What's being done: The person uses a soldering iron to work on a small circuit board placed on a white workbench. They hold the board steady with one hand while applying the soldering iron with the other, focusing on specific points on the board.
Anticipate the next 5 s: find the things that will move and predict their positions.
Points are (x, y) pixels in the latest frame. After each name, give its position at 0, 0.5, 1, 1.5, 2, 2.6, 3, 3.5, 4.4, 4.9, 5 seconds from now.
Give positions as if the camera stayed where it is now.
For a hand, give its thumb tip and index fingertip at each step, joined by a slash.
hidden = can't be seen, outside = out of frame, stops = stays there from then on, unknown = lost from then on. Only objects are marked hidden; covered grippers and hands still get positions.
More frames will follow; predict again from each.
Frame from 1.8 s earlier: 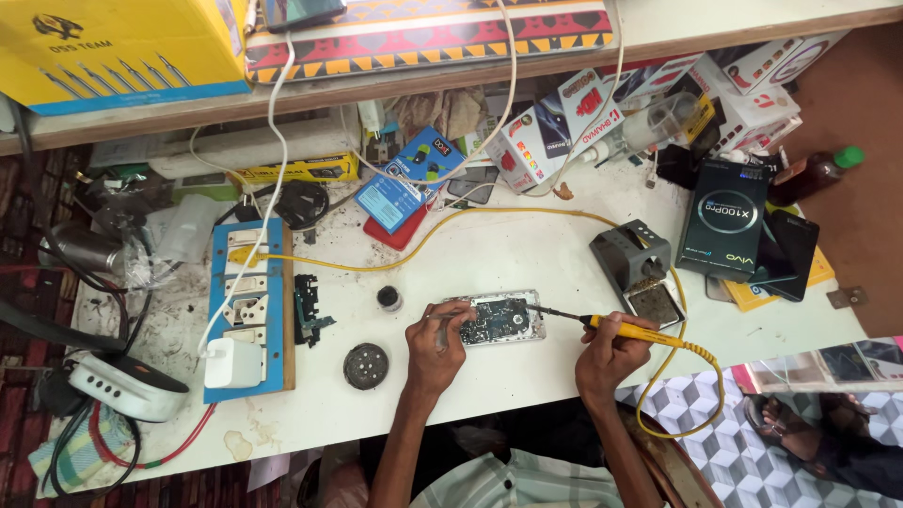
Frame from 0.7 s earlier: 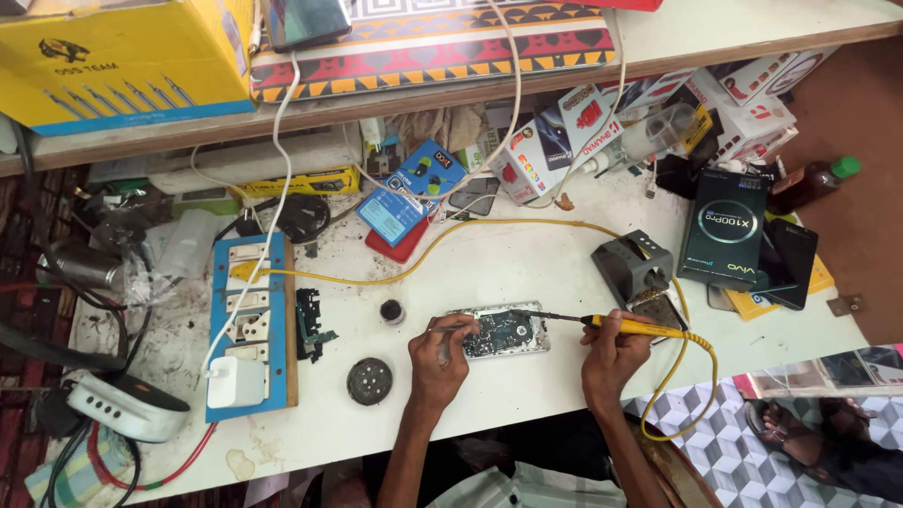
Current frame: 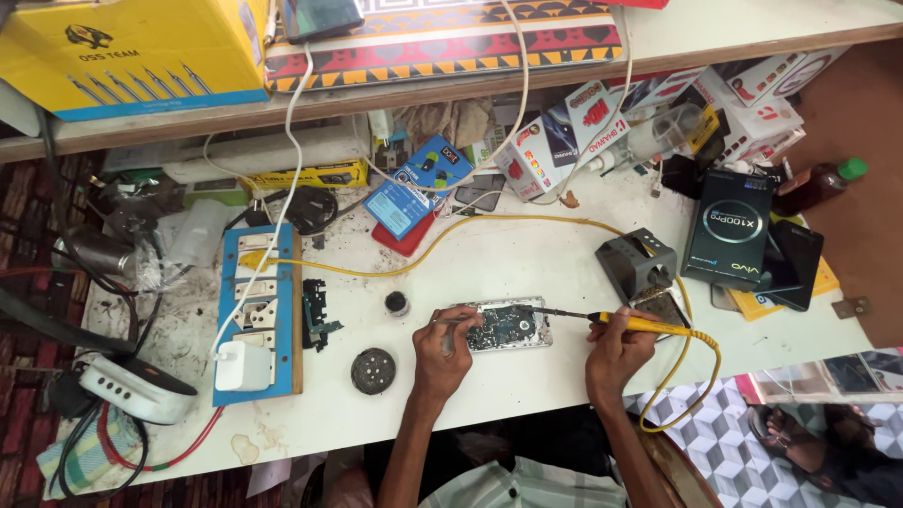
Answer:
yellow soldering iron: (626, 322) (629, 333) (618, 337) (616, 339) (625, 336) (626, 342) stops
right hand: (622, 307)/(620, 310) (628, 319)/(628, 322) (612, 318)/(610, 328) (616, 324)/(615, 333) (631, 323)/(631, 331) (630, 326)/(630, 334) stops

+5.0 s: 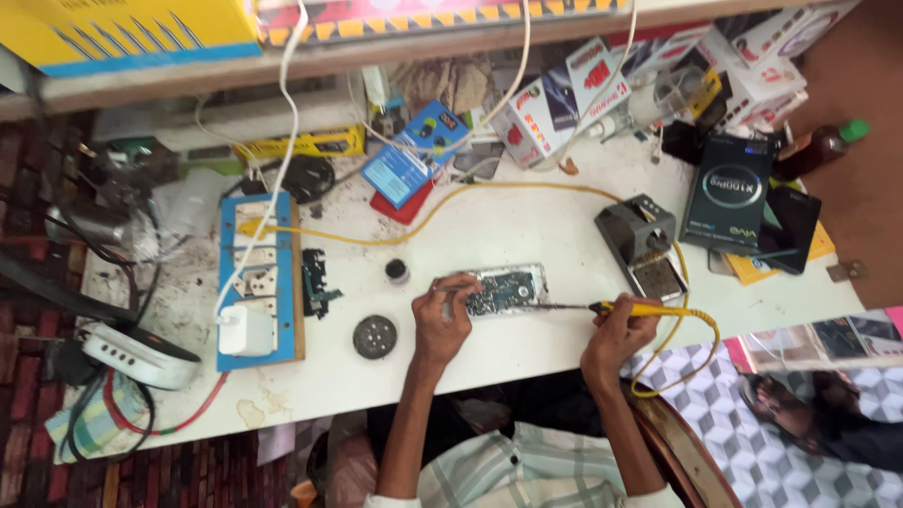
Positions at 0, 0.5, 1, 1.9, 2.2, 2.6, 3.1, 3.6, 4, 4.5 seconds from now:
yellow soldering iron: (624, 308) (624, 302) (626, 304) (621, 302) (621, 300) (619, 299) (626, 300) (622, 296) (628, 300) (636, 293)
right hand: (627, 294)/(626, 299) (631, 288)/(630, 294) (631, 291)/(629, 297) (625, 287)/(625, 293) (624, 285)/(623, 293) (623, 285)/(623, 292) (630, 286)/(630, 290) (624, 285)/(624, 292) (631, 287)/(631, 292) (644, 280)/(640, 289)

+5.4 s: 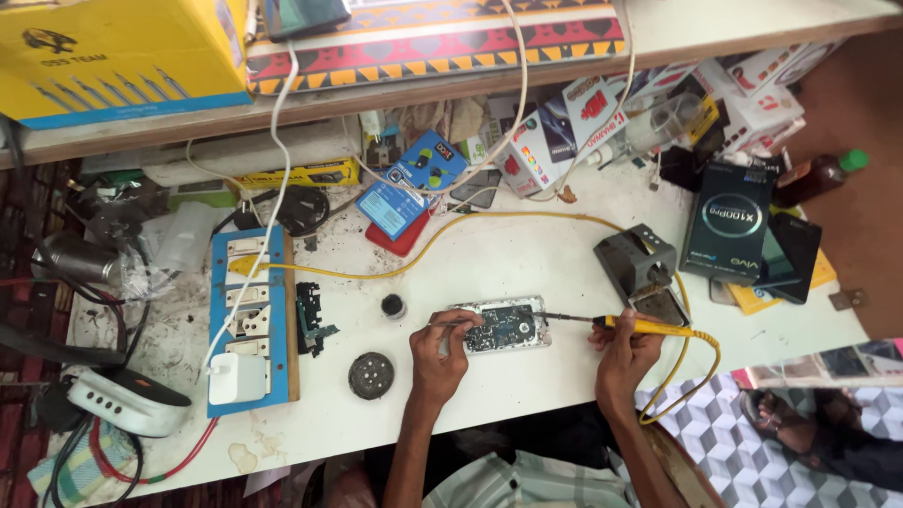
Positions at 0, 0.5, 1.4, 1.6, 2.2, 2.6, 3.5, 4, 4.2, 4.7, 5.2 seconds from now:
right hand: (628, 311)/(626, 317) (628, 314)/(627, 318) (626, 317)/(625, 321) (626, 316)/(626, 318) (626, 315)/(625, 318) (622, 314)/(621, 314) (628, 318)/(626, 321) (619, 315)/(619, 318) (615, 316)/(618, 320) (616, 323)/(618, 327) (652, 328)/(637, 326)

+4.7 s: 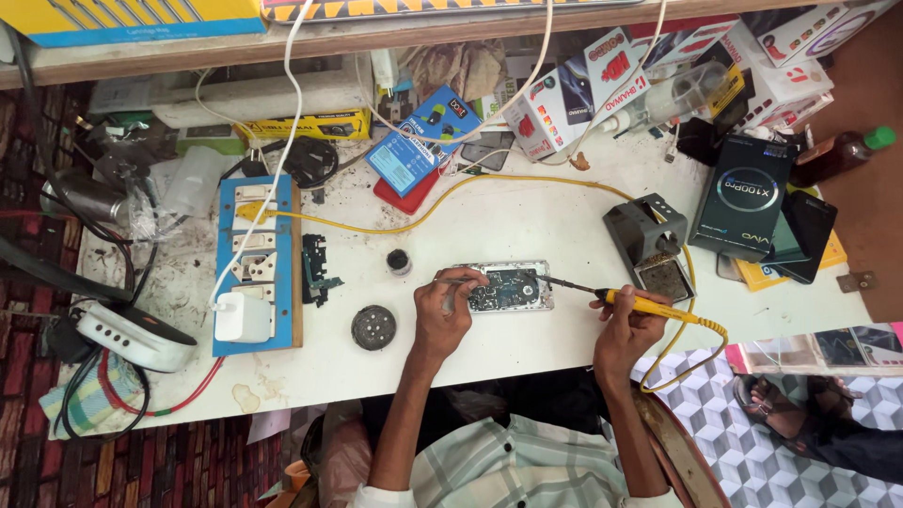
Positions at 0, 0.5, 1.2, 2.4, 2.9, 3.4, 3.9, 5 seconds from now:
yellow soldering iron: (628, 299) (647, 300) (632, 303) (613, 295) (605, 302) stops
right hand: (629, 286)/(631, 291) (666, 294)/(649, 292) (639, 288)/(631, 301) (624, 279)/(618, 292) (612, 287)/(611, 297) stops

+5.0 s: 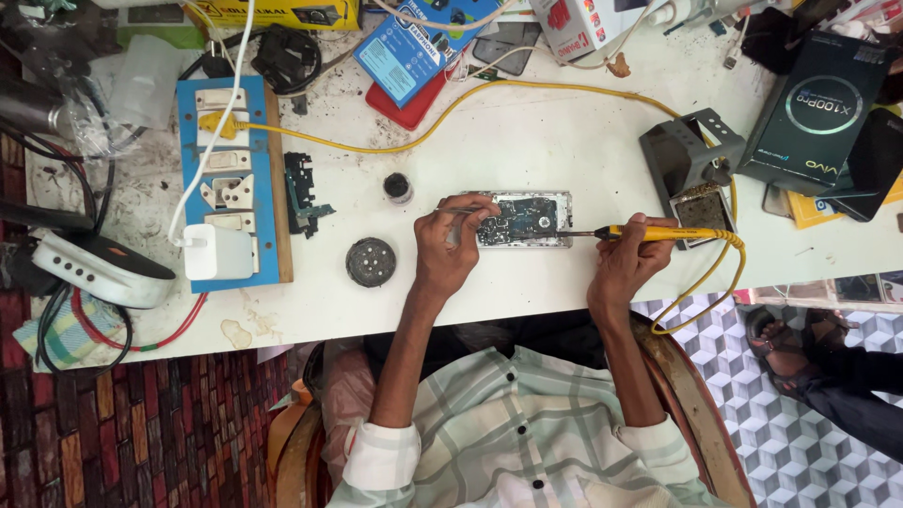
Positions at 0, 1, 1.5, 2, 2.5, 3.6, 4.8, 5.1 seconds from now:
right hand: (641, 215)/(640, 225) (641, 214)/(635, 224) (638, 214)/(634, 226) (640, 215)/(634, 224) (635, 210)/(630, 221) stops

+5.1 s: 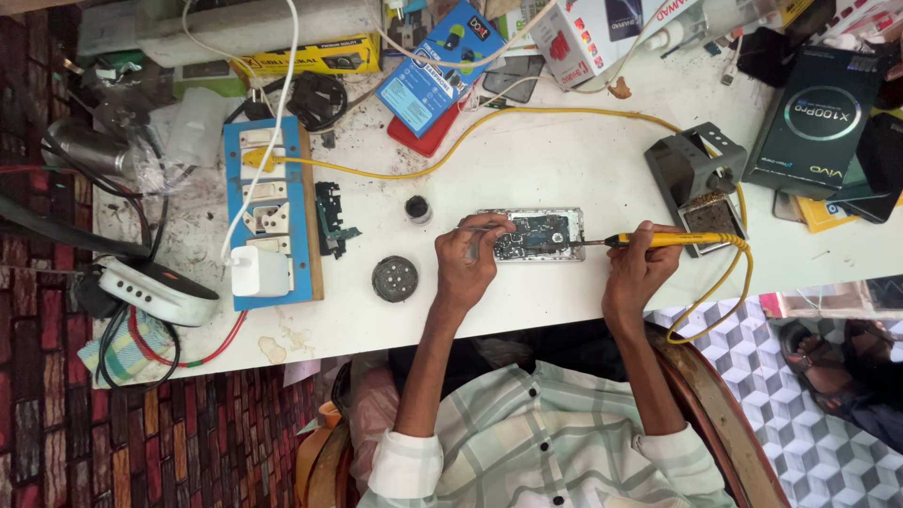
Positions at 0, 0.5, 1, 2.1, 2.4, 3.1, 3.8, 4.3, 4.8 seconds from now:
yellow soldering iron: (641, 240) (637, 236) (696, 247) (676, 234) (672, 233) (679, 234) stops
right hand: (647, 222)/(642, 231) (645, 224)/(641, 231) (713, 232)/(701, 243) (683, 215)/(677, 227) (680, 215)/(672, 227) (685, 218)/(680, 227) (682, 225)/(681, 231) stops

